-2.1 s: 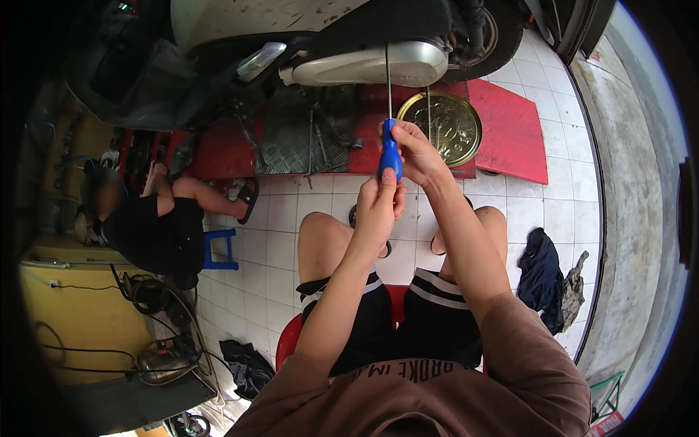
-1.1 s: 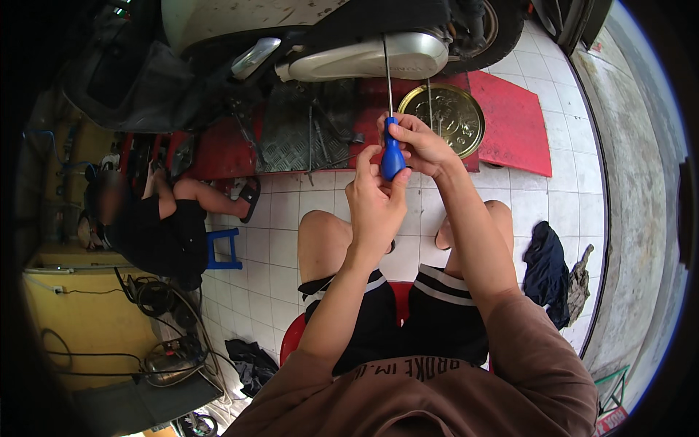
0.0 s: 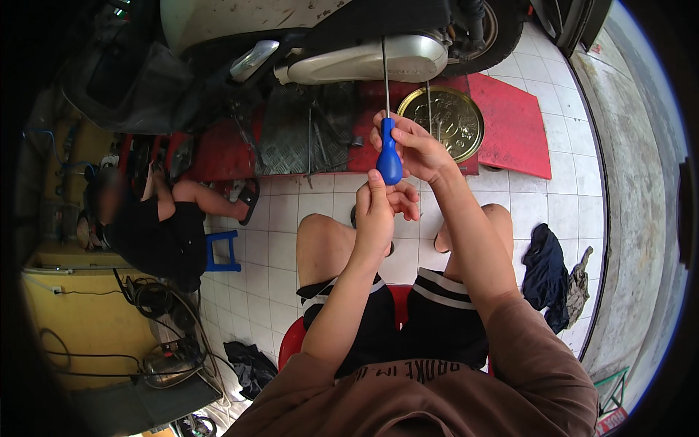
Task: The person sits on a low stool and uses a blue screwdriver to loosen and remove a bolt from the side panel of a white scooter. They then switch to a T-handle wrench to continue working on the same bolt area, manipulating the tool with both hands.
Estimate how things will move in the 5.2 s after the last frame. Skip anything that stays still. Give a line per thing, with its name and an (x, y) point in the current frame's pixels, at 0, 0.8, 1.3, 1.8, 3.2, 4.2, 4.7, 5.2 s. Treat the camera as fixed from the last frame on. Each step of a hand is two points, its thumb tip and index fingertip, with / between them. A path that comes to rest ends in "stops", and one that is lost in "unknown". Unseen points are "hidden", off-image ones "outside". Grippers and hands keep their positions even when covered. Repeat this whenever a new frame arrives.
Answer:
left hand: (370, 168)/(401, 172) (396, 170)/(379, 157) (389, 175)/(377, 158) (400, 176)/(379, 154) (398, 178)/(392, 184) (391, 180)/(377, 167) (390, 177)/(372, 162) (393, 175)/(376, 157)

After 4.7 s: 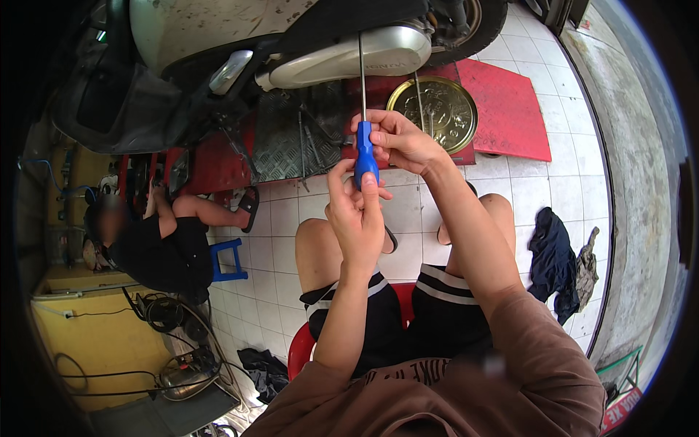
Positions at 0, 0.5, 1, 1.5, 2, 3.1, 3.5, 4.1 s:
blue-handled screwdriver: (364, 132) (369, 133) (361, 133) (368, 134) (369, 133) (394, 141) stops
left hand: (379, 178)/(359, 164) (381, 176)/(362, 159) (349, 174)/(360, 160) (373, 172)/(365, 158) (366, 159)/(368, 147) (384, 161)/(405, 143) (396, 176)/(403, 159) (398, 186)/(395, 171)
right hand: (371, 132)/(356, 128) (374, 130)/(357, 125) (369, 131)/(349, 125) (372, 126)/(358, 127) (369, 111)/(375, 125) (370, 47)/(381, 27) stops

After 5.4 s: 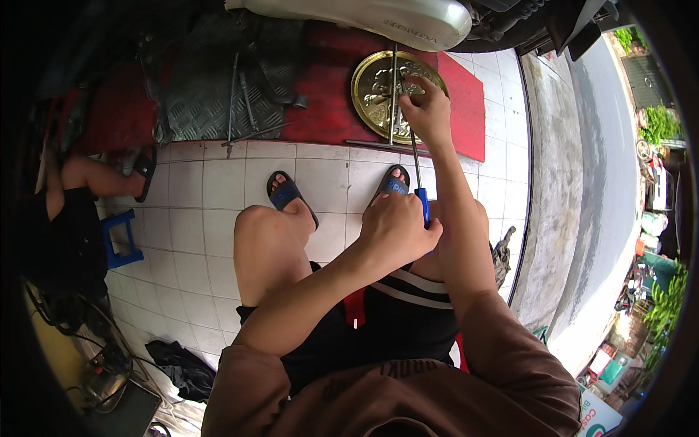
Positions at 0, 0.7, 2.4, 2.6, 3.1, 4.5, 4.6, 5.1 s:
blue-handled screwdriver: (421, 194) (408, 184) (405, 182) (424, 181) (486, 148) (491, 139) stops
left hand: (435, 223)/(407, 225) (420, 205)/(399, 220) (417, 199)/(392, 215) (432, 206)/(412, 212) (486, 204)/(476, 181) (490, 196)/(482, 167) stops
right hand: (403, 95)/(407, 81) (388, 101)/(393, 91) (394, 105)/(399, 93) (425, 80)/(416, 88) (494, 52)/(487, 30) (494, 43)/(496, 21) stops

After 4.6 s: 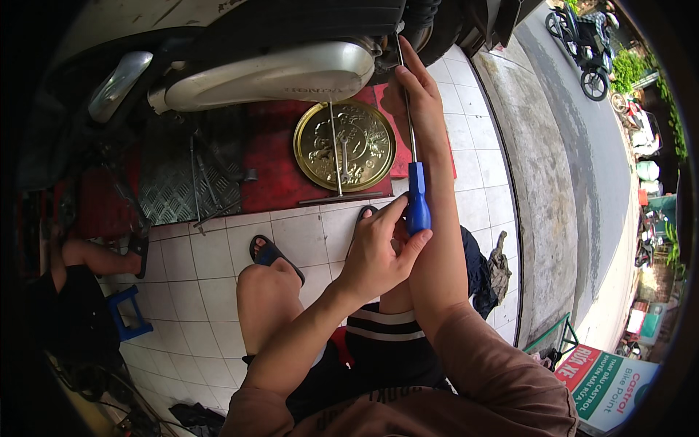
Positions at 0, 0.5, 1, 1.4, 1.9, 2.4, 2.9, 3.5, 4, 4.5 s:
blue-handled screwdriver: (416, 173) (415, 173) (416, 172) (418, 170) (422, 166) (435, 161) (427, 162) (438, 152) (428, 160) (429, 162)
left hand: (427, 231)/(415, 204) (426, 231)/(414, 206) (426, 230)/(414, 205) (428, 231)/(431, 201) (419, 213)/(428, 198) (458, 236)/(426, 245) (452, 230)/(419, 242) (440, 219)/(467, 236) (436, 226)/(428, 232) (440, 228)/(444, 235)
right hand: (397, 68)/(399, 41) (396, 70)/(398, 42) (396, 69)/(399, 42) (399, 67)/(386, 51) (446, 169)/(411, 183) (453, 157)/(424, 174) (443, 158)/(413, 173) (453, 168)/(416, 167) (449, 175)/(415, 174) (448, 160)/(411, 152)

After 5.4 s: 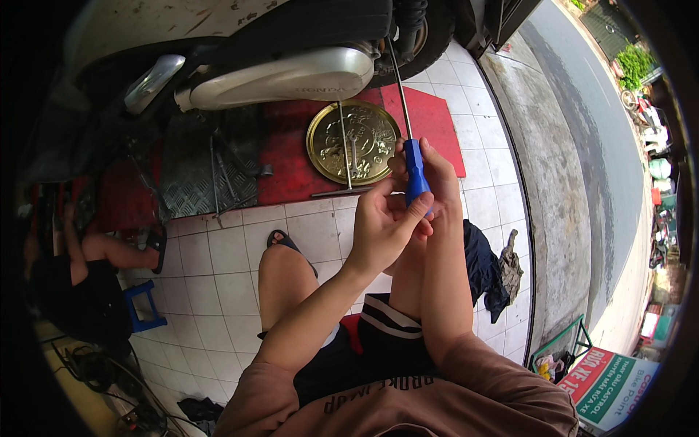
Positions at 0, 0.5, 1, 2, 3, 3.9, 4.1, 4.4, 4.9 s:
left hand: (429, 194)/(425, 192) (423, 192)/(424, 195) (430, 202)/(436, 199) (427, 196)/(438, 187) (422, 194)/(430, 193) (410, 192)/(428, 180) (407, 189)/(429, 177) (422, 198)/(417, 180) (425, 207)/(423, 184)
right hand: (425, 138)/(396, 145) (435, 144)/(403, 147) (442, 142)/(401, 140) (434, 152)/(402, 146) (433, 150)/(399, 146) (424, 156)/(395, 145) (429, 156)/(399, 145) (429, 154)/(408, 148) (426, 150)/(399, 144)

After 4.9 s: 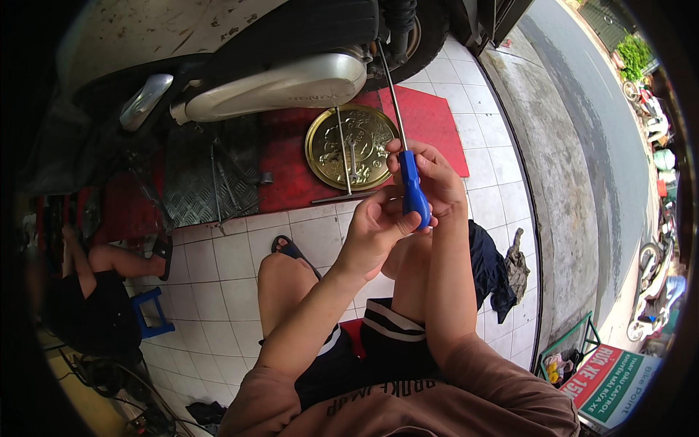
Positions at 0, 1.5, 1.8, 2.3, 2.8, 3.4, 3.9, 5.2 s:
left hand: (420, 214)/(419, 190) (412, 212)/(405, 196) (404, 210)/(406, 193) (408, 216)/(407, 195) (411, 218)/(410, 186) (409, 214)/(415, 188) (412, 219)/(413, 191) (410, 205)/(422, 189)
right hand: (420, 156)/(394, 150) (417, 161)/(388, 154) (414, 163)/(389, 153) (414, 161)/(390, 154) (411, 168)/(390, 155) (415, 164)/(394, 155) (408, 154)/(391, 158) (241, 302)/(253, 266)

